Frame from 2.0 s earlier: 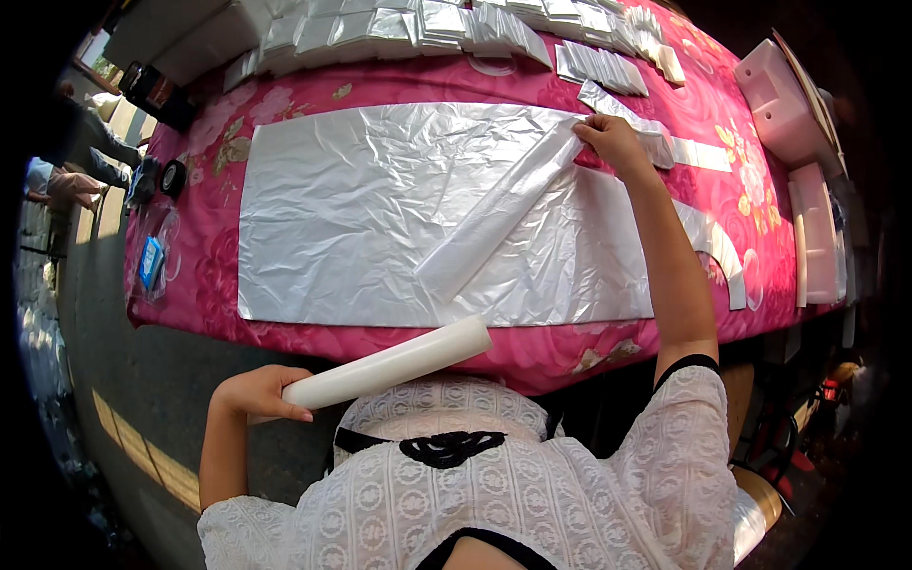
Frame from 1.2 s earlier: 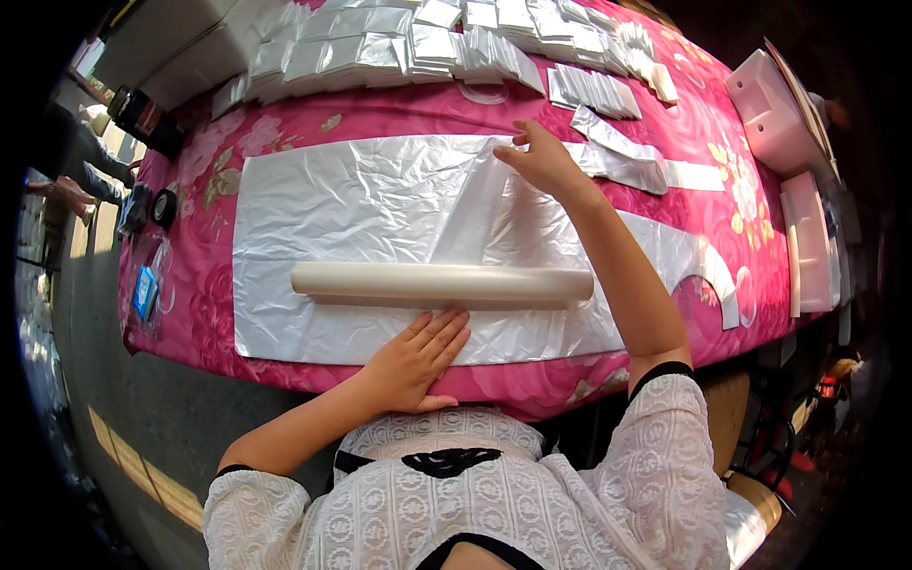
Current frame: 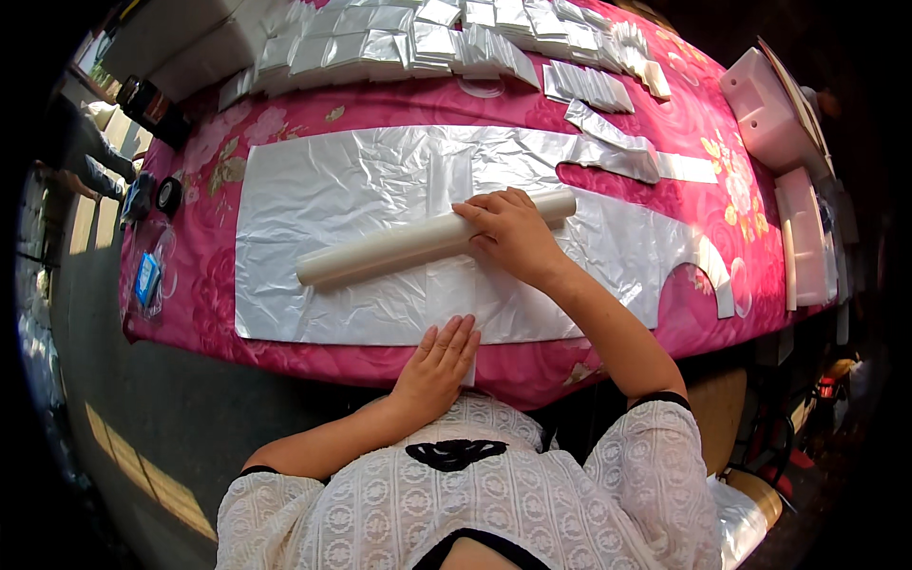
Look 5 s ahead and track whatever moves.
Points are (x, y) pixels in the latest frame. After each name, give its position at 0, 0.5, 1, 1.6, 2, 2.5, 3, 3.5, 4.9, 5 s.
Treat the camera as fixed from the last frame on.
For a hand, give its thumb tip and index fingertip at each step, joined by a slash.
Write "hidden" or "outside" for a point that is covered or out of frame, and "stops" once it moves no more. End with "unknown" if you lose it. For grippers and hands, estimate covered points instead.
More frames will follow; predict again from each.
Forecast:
white roller tube: (439, 238) (429, 172) stops
white plastic apron: (450, 265) (451, 271) (453, 285) (452, 233) (453, 234) (456, 236) (452, 283) (447, 259) (379, 351) (382, 349)
left hand: (457, 381)/(472, 333) (430, 386)/(451, 365) (434, 353)/(448, 304) (453, 310)/(448, 255) (449, 306)/(451, 255) (436, 288)/(452, 265) (431, 319)/(436, 275) (431, 273)/(394, 226) (370, 389)/(380, 386) (370, 391)/(375, 388)
right hand: (479, 238)/(459, 206) (483, 278)/(451, 258) (477, 319)/(458, 295) (473, 258)/(477, 272) (469, 269)/(465, 223) (486, 257)/(461, 240) (482, 293)/(468, 284) (462, 257)/(477, 272) (359, 383)/(351, 333) (367, 391)/(357, 358)

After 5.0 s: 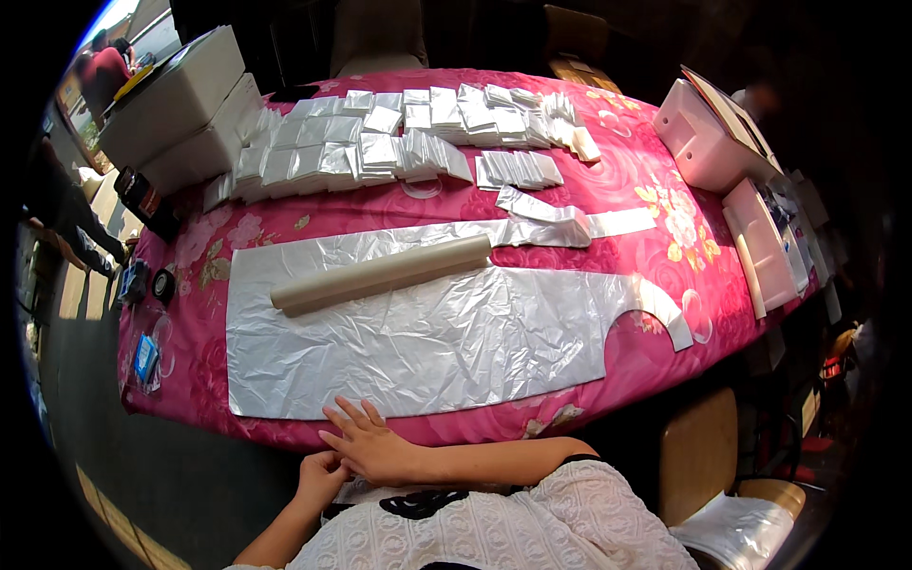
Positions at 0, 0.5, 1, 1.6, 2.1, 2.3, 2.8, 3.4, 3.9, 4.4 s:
white roller tube: (383, 274) (383, 274) (383, 274) (389, 274) (406, 331) (456, 344) (479, 347) (487, 337) (487, 342) (489, 345)
white plastic apron: (356, 425) (528, 188) (563, 165) stops
white plastic apron: (408, 325) (408, 325) (408, 325) (438, 319) (494, 285) (494, 285) (441, 319) (449, 322) (413, 325) (413, 327)
left hand: (350, 462)/(355, 460) (369, 430)/(371, 414) (357, 367)/(366, 351) (382, 295)/(386, 254) (397, 337)/(419, 316) (444, 355)/(467, 345) (468, 360)/(493, 354) (454, 371)/(460, 375) (291, 359)/(294, 360) (375, 336)/(380, 304)
right hand: (347, 461)/(336, 433) (543, 190)/(540, 192) (558, 215)/(564, 197) (633, 222)/(628, 217) (626, 247)/(633, 232) (503, 359)/(500, 320) (659, 305)/(666, 296) (438, 433)/(426, 404) (488, 442)/(511, 438) (491, 443)/(508, 443)

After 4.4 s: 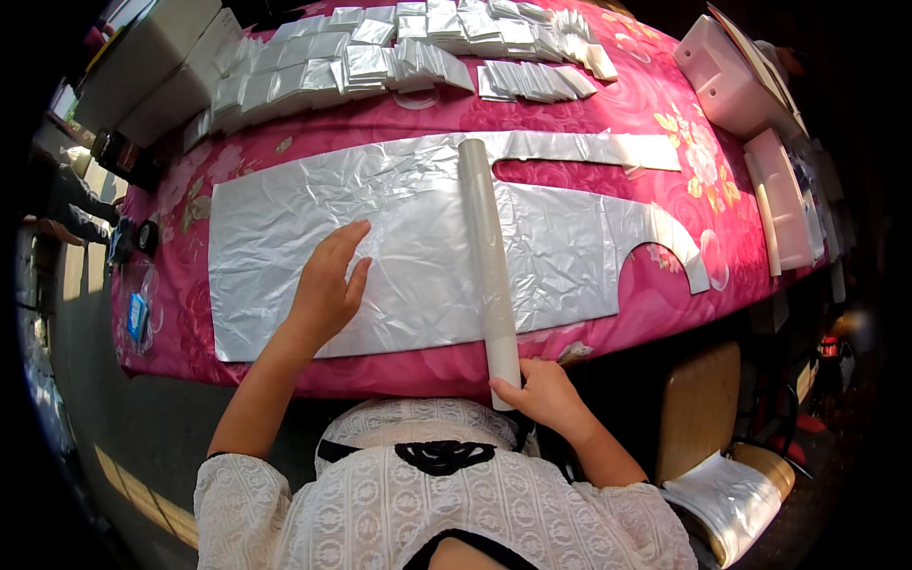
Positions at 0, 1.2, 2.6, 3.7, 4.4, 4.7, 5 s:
white roller tube: (492, 271) (484, 274) (496, 273) (324, 290) (255, 291) (301, 247) (336, 245)
white plastic apron: (406, 249) (407, 242) (327, 247) (287, 270) (222, 244) (272, 195) (316, 197)
left hand: (364, 261)/(367, 225) (465, 282)/(460, 235) (406, 237)/(398, 192) (257, 390)/(239, 365) (265, 414)/(276, 375) (323, 378)/(317, 345) (344, 390)/(358, 357)
right hand: (492, 382)/(511, 381) (605, 130)/(587, 118) (475, 288)/(480, 232) (334, 314)/(297, 280) (207, 256)/(224, 225) (242, 217)/(264, 194) (295, 227)/(298, 201)

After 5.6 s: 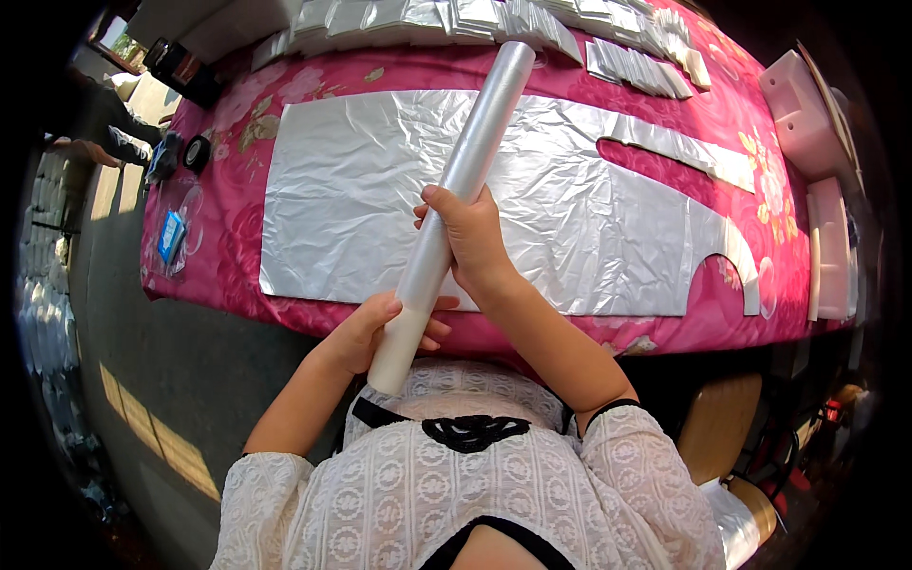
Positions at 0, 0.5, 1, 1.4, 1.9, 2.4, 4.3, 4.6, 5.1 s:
white roller tube: (447, 217) (436, 280) (427, 288) (388, 347) (471, 261) (502, 135) stops
white plastic apron: (467, 168) (467, 233) (455, 245) (541, 199) (513, 194) (509, 186) (492, 233) (493, 237) (503, 230)
left hand: (404, 291)/(440, 282) (390, 336)/(408, 352) (393, 357)/(405, 362) (337, 405)/(352, 399) (431, 279)/(439, 245) (475, 350)/(493, 283) (457, 356)/(469, 342) (464, 351)/(481, 295) (456, 244)/(455, 200)
right hand: (426, 189)/(442, 182) (530, 124)/(535, 118) (493, 173)/(498, 184) (606, 126)/(605, 132) (557, 126)/(558, 132) (549, 113)/(550, 109) (518, 287)/(484, 260) (510, 285)/(485, 257) (512, 239)/(511, 242)

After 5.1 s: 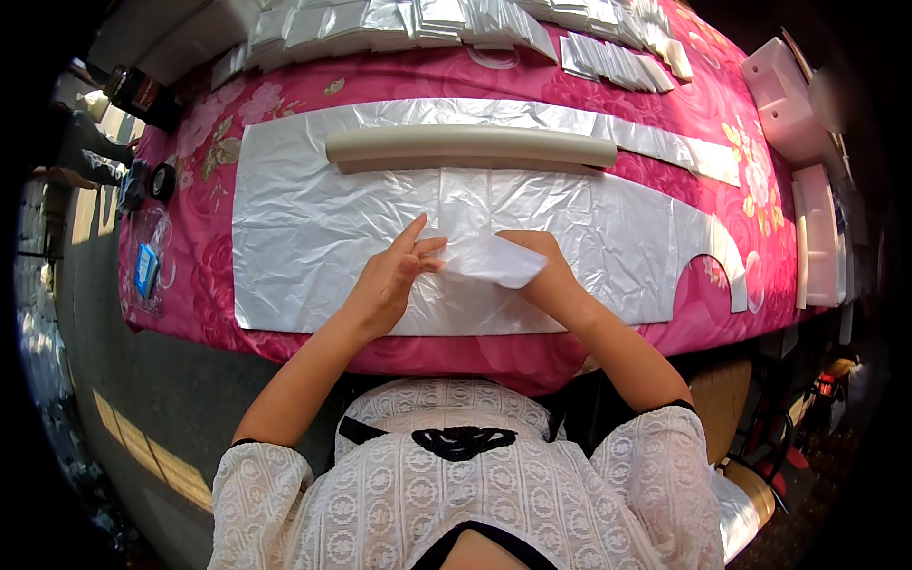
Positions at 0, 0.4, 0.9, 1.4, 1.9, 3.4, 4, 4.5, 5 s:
white plastic apron: (477, 249) (466, 209) (468, 212) (471, 275) (469, 242) (445, 263) (537, 155) (653, 79) (637, 76)
left hand: (428, 275)/(426, 219) (472, 307)/(463, 245) (450, 268)/(463, 226) (440, 313)/(461, 287) (456, 258)/(425, 208) (379, 363)/(392, 365) (384, 337)/(385, 305) (395, 307)/(401, 273) (395, 316)/(401, 283)
right hand: (488, 256)/(487, 258) (481, 241)/(489, 248) (493, 237)/(476, 208) (500, 297)/(480, 285) (491, 252)/(496, 263) (395, 284)/(406, 221) (557, 164)/(558, 156) (655, 84)/(668, 74) (638, 76)/(651, 78)

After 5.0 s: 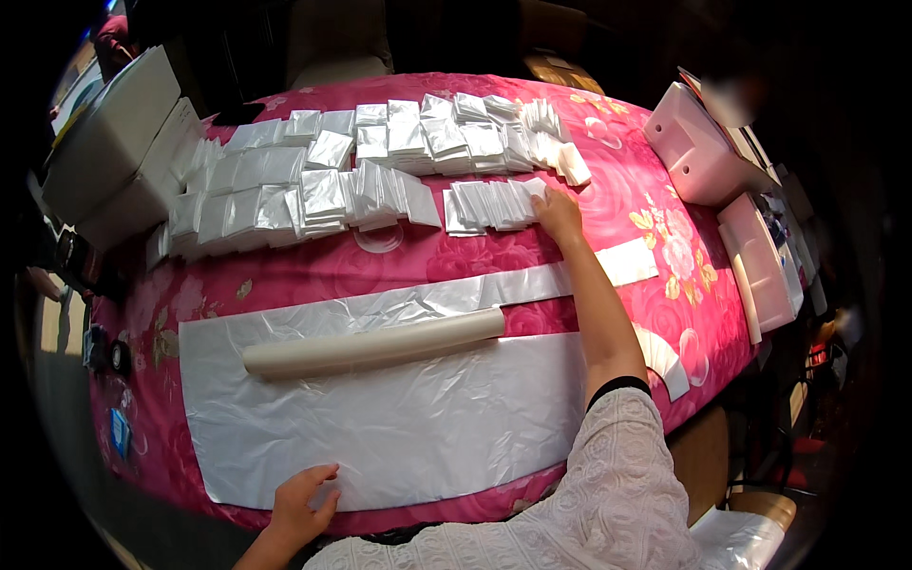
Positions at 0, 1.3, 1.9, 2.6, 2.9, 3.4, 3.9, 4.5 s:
white roller tube: (375, 345) (460, 424) (463, 419) (471, 425) (466, 432) stops
white plastic apron: (399, 406) (389, 375) (410, 418) (394, 413) (394, 413) (381, 389) (381, 411) (328, 425)
left hand: (336, 494)/(335, 468) (476, 464)/(473, 404) (427, 462)/(431, 456) (387, 437)/(385, 402) (450, 436)/(437, 384) (452, 441)/(438, 386) (454, 440)/(439, 384) (322, 425)/(305, 394)
right hand: (534, 196)/(550, 191) (653, 353)/(657, 339) (437, 532)/(435, 514) (481, 524)/(504, 512) (477, 511)/(502, 501) (522, 259)/(504, 262) (700, 209)/(681, 181) (328, 471)/(311, 375)

